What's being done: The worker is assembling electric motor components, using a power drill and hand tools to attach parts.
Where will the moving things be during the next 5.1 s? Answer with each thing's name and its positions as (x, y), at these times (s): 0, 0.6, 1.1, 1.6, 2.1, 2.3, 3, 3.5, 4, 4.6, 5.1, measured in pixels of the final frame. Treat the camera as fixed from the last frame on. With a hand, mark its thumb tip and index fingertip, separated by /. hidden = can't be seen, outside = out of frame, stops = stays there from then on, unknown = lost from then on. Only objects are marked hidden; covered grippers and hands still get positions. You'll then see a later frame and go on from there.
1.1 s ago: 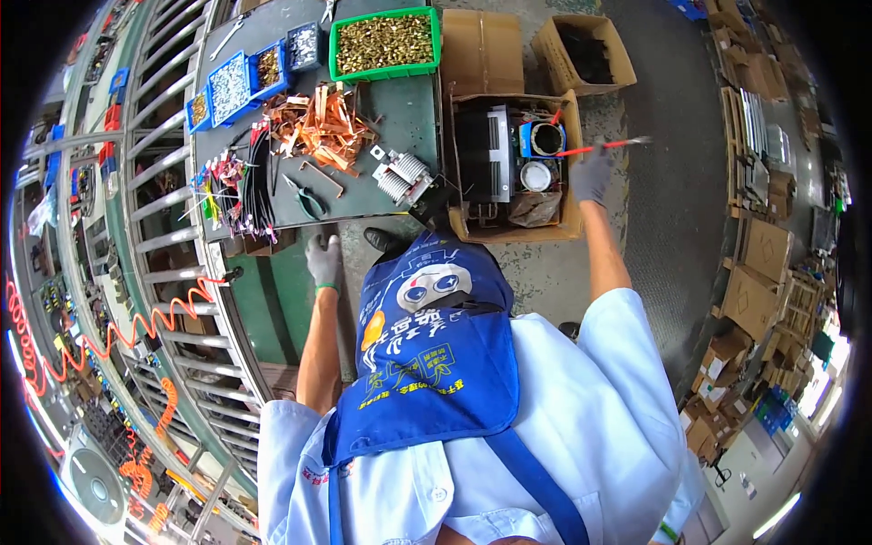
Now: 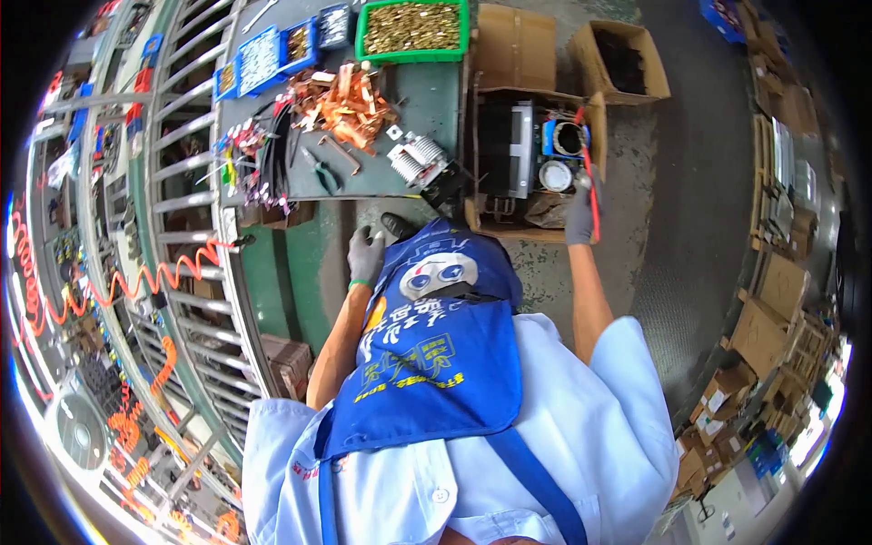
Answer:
long red-handled brush: (590, 177) (490, 210) (489, 209) (488, 205) (490, 208) (483, 208) (487, 207) (486, 208) (480, 162) (443, 169) (439, 162)
left hand: (380, 233)/(367, 228) (395, 241)/(383, 234) (393, 244)/(381, 237) (396, 243)/(384, 237) (397, 245)/(385, 238) (397, 246)/(385, 239) (396, 245)/(385, 238) stops
right hand: (586, 178)/(589, 168) (483, 200)/(469, 197) (482, 198)/(468, 193) (483, 195)/(469, 190) (484, 198)/(471, 192) (479, 198)/(465, 194) (482, 197)/(469, 192) (482, 199)/(467, 194) (471, 151)/(460, 146) (444, 162)/(430, 153) (440, 157)/(427, 147)

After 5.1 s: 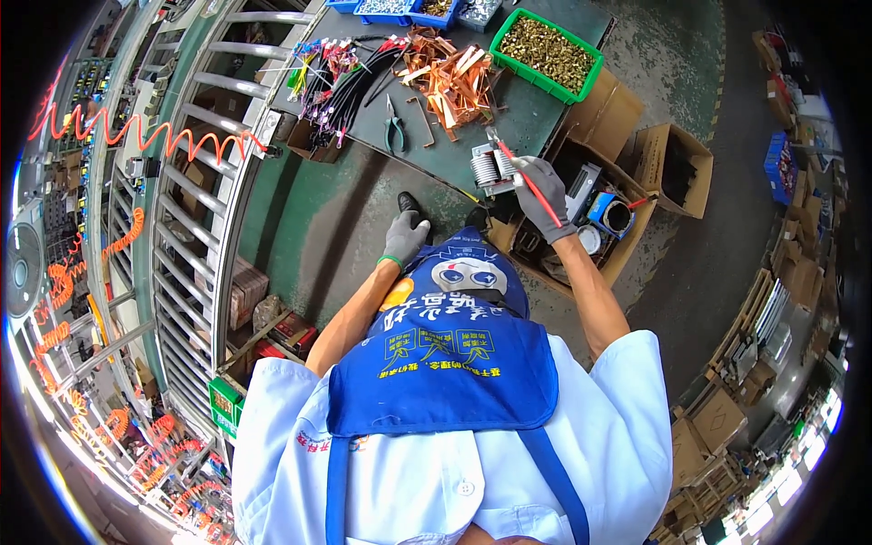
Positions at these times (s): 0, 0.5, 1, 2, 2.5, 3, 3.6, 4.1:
long red-handled brush: (529, 183) (532, 182) (535, 186) (673, 265) (628, 246) (621, 238) hidden hidden
silver coil assembly with black base: (496, 169) (496, 169) (496, 169) (496, 169) (496, 169) (497, 174) (484, 166) (431, 184)
left hand: (425, 222)/(413, 215) (426, 223)/(414, 215) (425, 223)/(414, 215) (437, 220)/(428, 211) (431, 224)/(420, 215) (498, 211)/(490, 215) (495, 209)/(503, 199) (434, 225)/(441, 216)
right hand: (522, 176)/(517, 162) (526, 176)/(522, 163) (527, 178)/(522, 164) (657, 260)/(665, 249) (610, 246)/(613, 240) (525, 196)/(528, 184) (512, 157)/(502, 157) (460, 169)/(450, 176)

